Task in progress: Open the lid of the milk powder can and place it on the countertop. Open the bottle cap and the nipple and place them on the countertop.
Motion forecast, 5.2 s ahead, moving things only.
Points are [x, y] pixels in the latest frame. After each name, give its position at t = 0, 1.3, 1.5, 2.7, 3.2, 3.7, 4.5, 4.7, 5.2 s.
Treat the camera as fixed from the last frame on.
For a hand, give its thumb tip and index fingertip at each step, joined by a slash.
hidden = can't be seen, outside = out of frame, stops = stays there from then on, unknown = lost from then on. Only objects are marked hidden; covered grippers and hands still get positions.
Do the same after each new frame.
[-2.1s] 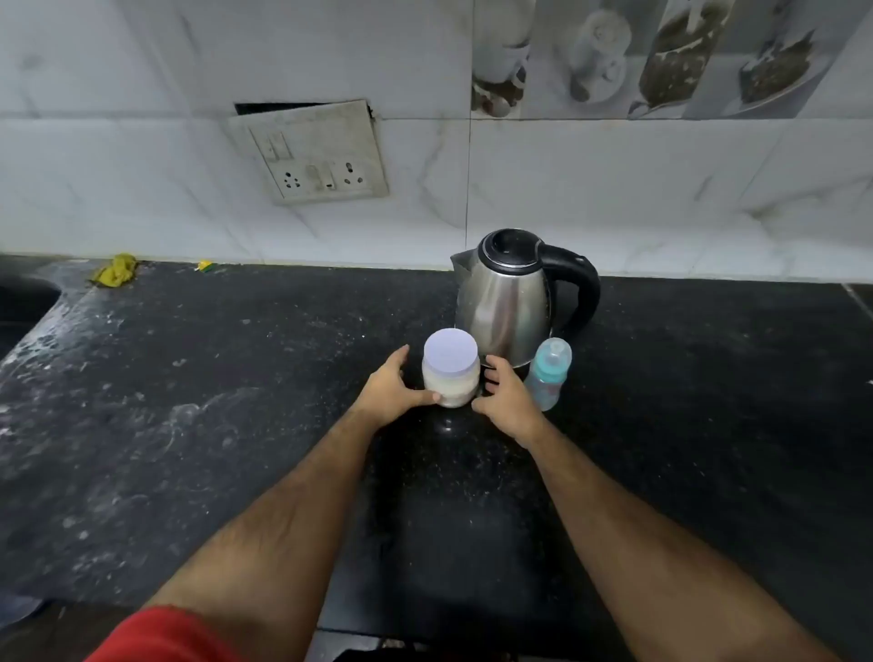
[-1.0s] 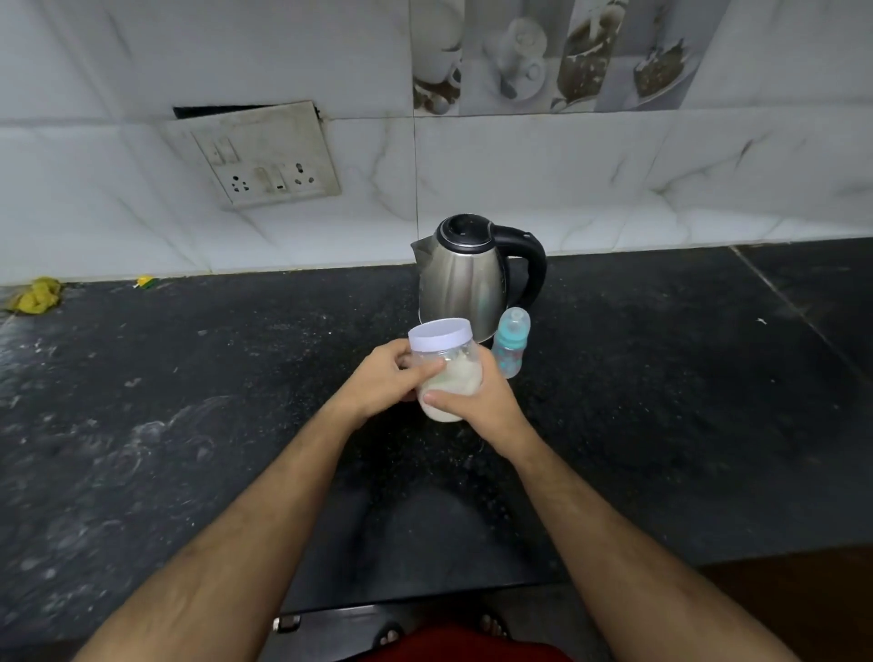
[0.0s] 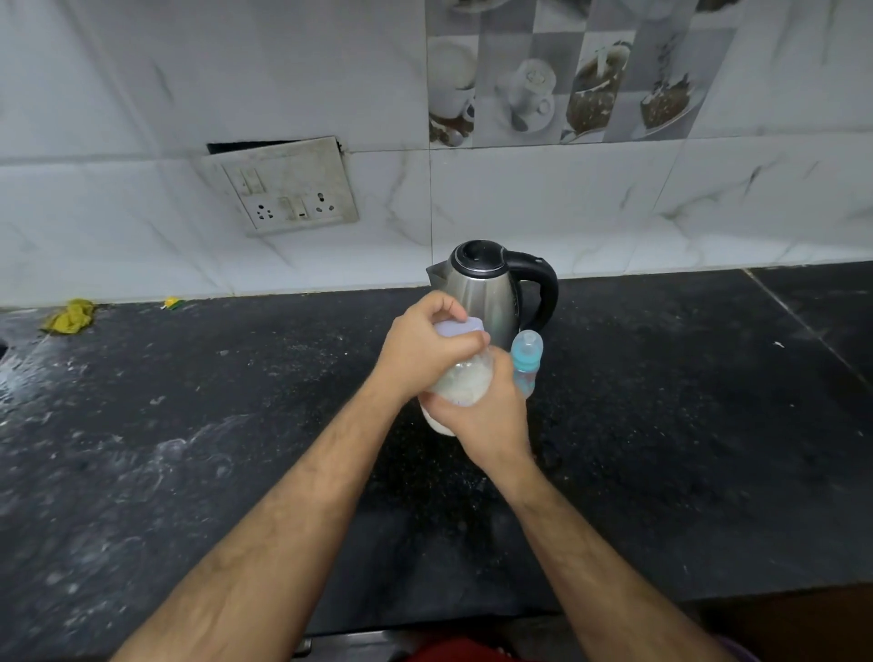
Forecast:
clear jar of milk powder: [460, 384] [438, 395] [445, 398] [446, 391] [443, 400] [405, 396] [393, 401] stops
lavender jar lid: [458, 328] [435, 337] [441, 346] [355, 408] [348, 416] stops
small light teal scoop: hidden hidden hidden [445, 362] [442, 372] [405, 377] [392, 381] stops
left hand: [485, 339]/[465, 324] [465, 356]/[451, 302] [468, 370]/[454, 320] [356, 406]/[344, 402] [349, 414]/[323, 408] [375, 419]/[384, 390] [409, 454]/[413, 441] [458, 440]/[459, 423] [514, 387]/[499, 354]
right hand: [418, 398]/[467, 351] [413, 420]/[444, 357] [416, 420]/[449, 359] [430, 421]/[447, 390] [420, 430]/[443, 383] [384, 430]/[400, 391] [444, 423]/[458, 397] [499, 413]/[505, 408] [518, 395]/[537, 363]

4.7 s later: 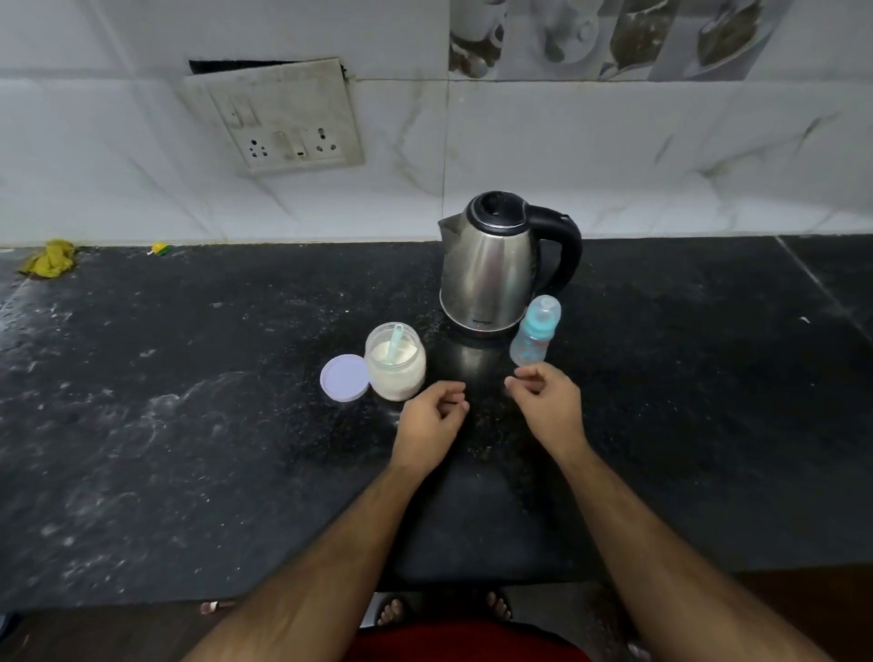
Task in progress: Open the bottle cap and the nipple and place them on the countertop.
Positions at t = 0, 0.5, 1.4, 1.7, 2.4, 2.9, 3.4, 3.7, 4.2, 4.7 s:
clear baby bottle: [529, 347] [529, 351] [560, 405] [548, 421] [555, 426] [622, 404] [620, 407] [599, 406] [542, 409] [512, 387]
clear dome bottle cap: [544, 311] [541, 311] [567, 339] [549, 350] [561, 345] [553, 348] [551, 361] stops
bottle nipple with teal ring: [539, 325] [538, 326] [565, 360] [550, 369] [558, 380] [629, 369] [627, 374] [605, 366] [543, 340] [501, 345]
left hand: [464, 408]/[465, 390] [524, 354]/[509, 318] [561, 358]/[567, 333] [552, 359]/[559, 347] [569, 358]/[566, 333] [562, 367]/[547, 329] [557, 382]/[540, 331] [570, 356]/[569, 350] [576, 357]/[576, 355] [528, 356]/[536, 354]
right hand: [508, 382]/[514, 377] [528, 362]/[549, 329] [541, 402]/[543, 372] [528, 412]/[529, 391] [532, 417]/[544, 392] [597, 405]/[623, 370] [597, 410]/[618, 372] [577, 403]/[592, 369] [522, 409]/[510, 407] [486, 390]/[503, 378]

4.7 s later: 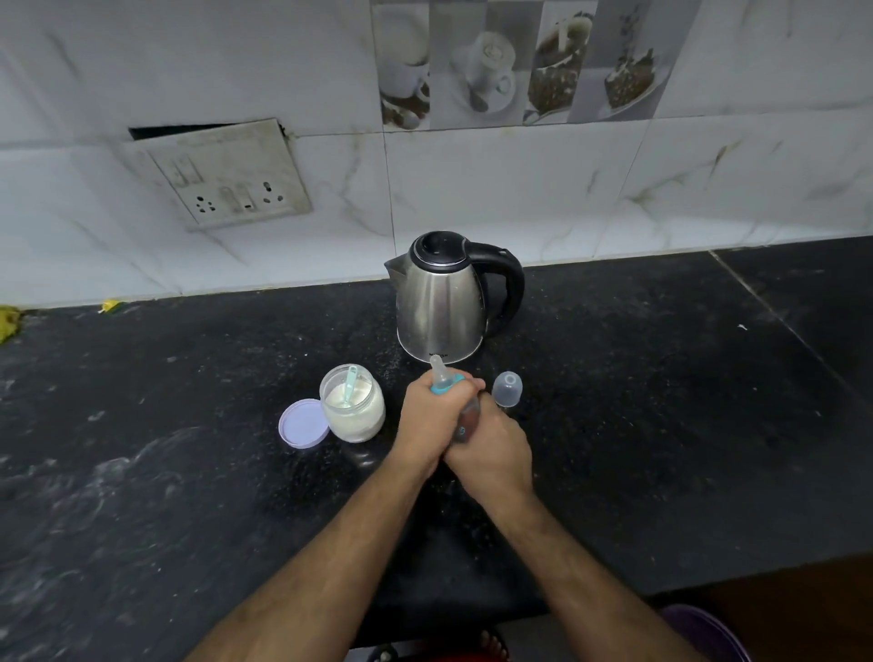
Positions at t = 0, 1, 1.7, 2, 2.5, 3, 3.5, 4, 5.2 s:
clear baby bottle: [465, 419] [455, 434] [467, 422] [465, 426] [467, 432] [504, 423] [534, 415] [531, 412] [417, 433]
bottle nipple with teal ring: [446, 379] [449, 373] [460, 371] [455, 376] [455, 383] [461, 369] [464, 401] [463, 403] [455, 405]
left hand: [476, 388]/[482, 385] [449, 368]/[465, 361] [457, 368]/[473, 353] [454, 385]/[456, 356] [458, 393]/[467, 375] [472, 384]/[467, 364] [472, 419]/[464, 388] [470, 415]/[452, 375] [400, 457]/[417, 424]
right hand: [439, 424]/[456, 411] [431, 437]/[430, 430] [444, 428]/[453, 411] [440, 433]/[451, 414] [442, 439]/[454, 415] [477, 431]/[500, 406] [505, 430]/[532, 400] [503, 430]/[529, 396] [418, 455]/[418, 421]

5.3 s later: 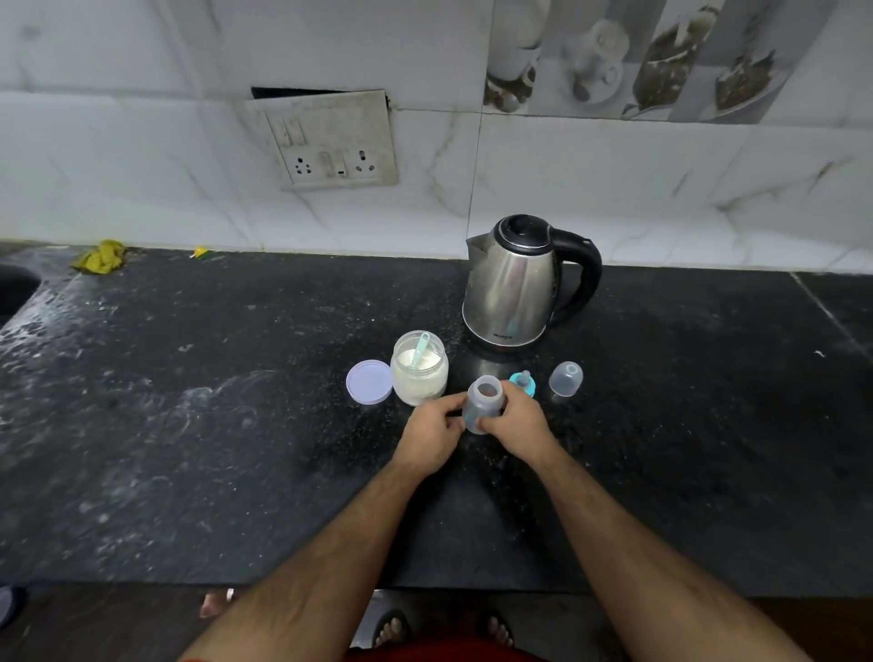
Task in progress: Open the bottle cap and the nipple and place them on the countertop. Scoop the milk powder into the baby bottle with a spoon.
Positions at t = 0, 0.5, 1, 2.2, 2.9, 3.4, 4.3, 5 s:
small light teal scoop: [420, 349] [420, 349] [420, 349] [430, 365] [432, 363] [434, 362] [491, 359] [505, 386]
left hand: [463, 427]/[481, 398] [432, 417]/[438, 407] [416, 387]/[381, 349] [436, 402]/[415, 350] [440, 401]/[413, 350] [436, 397]/[414, 349] [416, 403]/[394, 380] [496, 427]/[480, 378]
right hand: [479, 426]/[482, 395] [498, 411]/[507, 374] [452, 338]/[443, 343] [439, 354]/[433, 349] [433, 371]/[425, 376] [455, 367]/[453, 367] [517, 376]/[512, 374] [530, 395]/[526, 398]

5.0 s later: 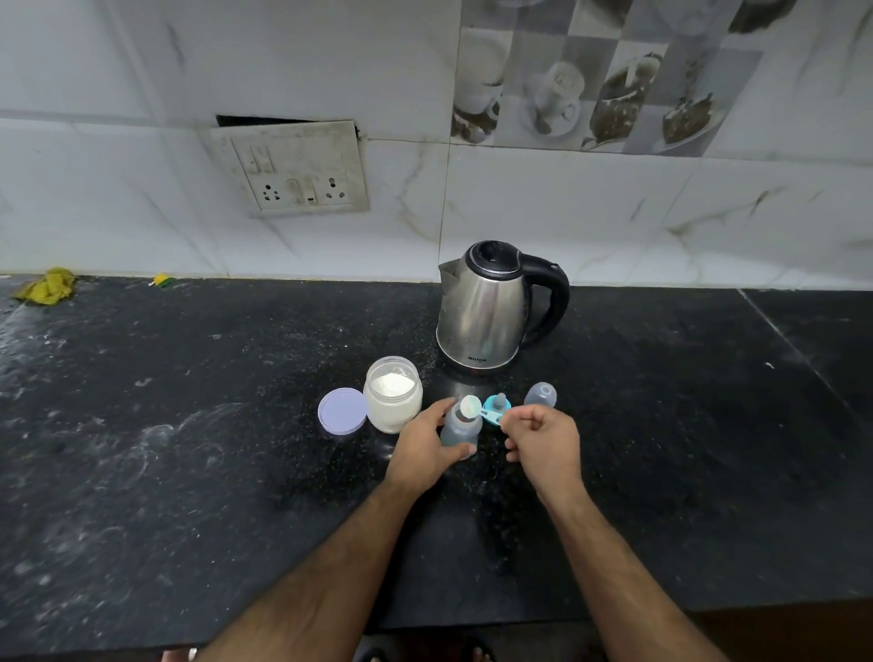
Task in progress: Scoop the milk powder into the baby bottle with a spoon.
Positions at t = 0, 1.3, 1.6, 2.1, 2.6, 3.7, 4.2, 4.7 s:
small light teal scoop: [482, 411] [482, 413] [479, 416] [478, 400] [413, 366] [388, 383] stops
left hand: [474, 453]/[456, 402] [476, 448]/[466, 408] [474, 449]/[465, 409] [473, 460]/[450, 409] [382, 413]/[358, 398] [383, 417]/[361, 381] [417, 452]/[403, 427] [486, 456]/[444, 407]
right hand: [507, 419]/[503, 422] [504, 435]/[501, 436] [502, 437]/[498, 439] [500, 413]/[498, 412] [428, 359]/[424, 355] [421, 387]/[407, 389] [471, 364]/[454, 355] [540, 412]/[536, 407]

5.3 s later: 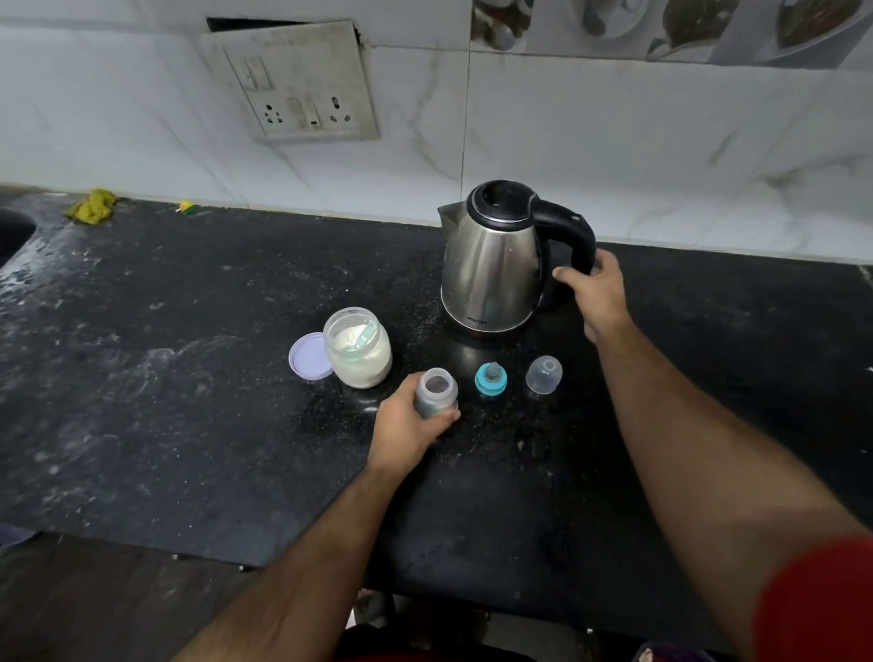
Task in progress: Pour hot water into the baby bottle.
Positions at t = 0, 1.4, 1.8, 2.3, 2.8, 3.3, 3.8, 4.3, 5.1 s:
clear baby bottle: [436, 394] [438, 395] [436, 396] [421, 404] [405, 418] [411, 412] [408, 411] [406, 410] [400, 407]
steel electric kettle: [494, 259] [556, 217] [580, 320] [532, 449] [508, 486] [514, 473] [511, 468] [505, 466] [502, 466]
left hand: [460, 414]/[442, 382] [458, 422]/[445, 384] [455, 420]/[440, 383] [439, 430]/[424, 389] [415, 446]/[413, 406] [417, 443]/[424, 396] [416, 440]/[423, 390] [415, 440]/[420, 389] [409, 438]/[412, 387]
right hand: [555, 274]/[576, 257] [652, 221]/[668, 219] [695, 318]/[718, 325] [640, 459]/[660, 474] [623, 476]/[628, 480] [622, 447]/[623, 451] [616, 430]/[619, 438] [608, 430]/[608, 421] [601, 427]/[603, 422]

